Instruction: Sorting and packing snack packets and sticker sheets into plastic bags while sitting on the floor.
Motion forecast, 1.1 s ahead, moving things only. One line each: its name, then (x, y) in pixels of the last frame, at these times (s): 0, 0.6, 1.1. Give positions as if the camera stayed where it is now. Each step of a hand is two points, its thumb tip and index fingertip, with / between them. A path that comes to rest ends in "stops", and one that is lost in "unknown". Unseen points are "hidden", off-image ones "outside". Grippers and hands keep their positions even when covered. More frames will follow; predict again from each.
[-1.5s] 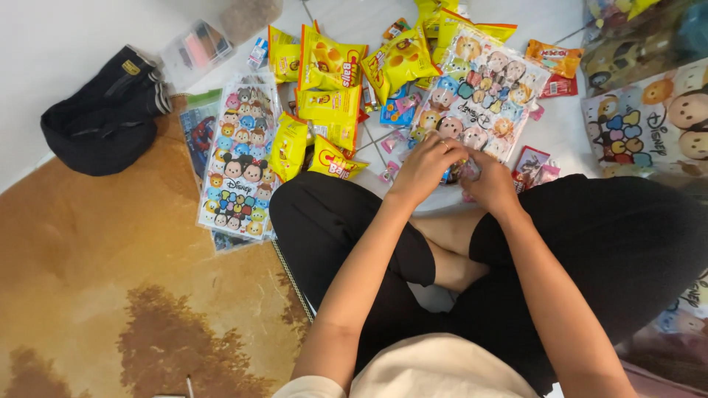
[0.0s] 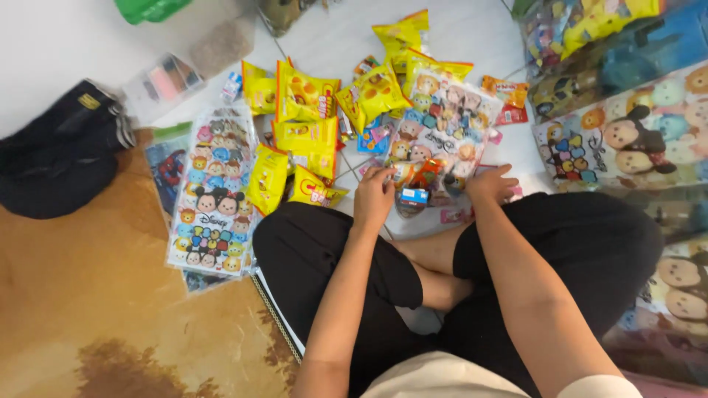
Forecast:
flat red-edged snack packet: hidden (478, 148) (437, 182)
right hand: (491, 167)/(512, 167) (483, 143)/(499, 147) (438, 191)/(445, 182)

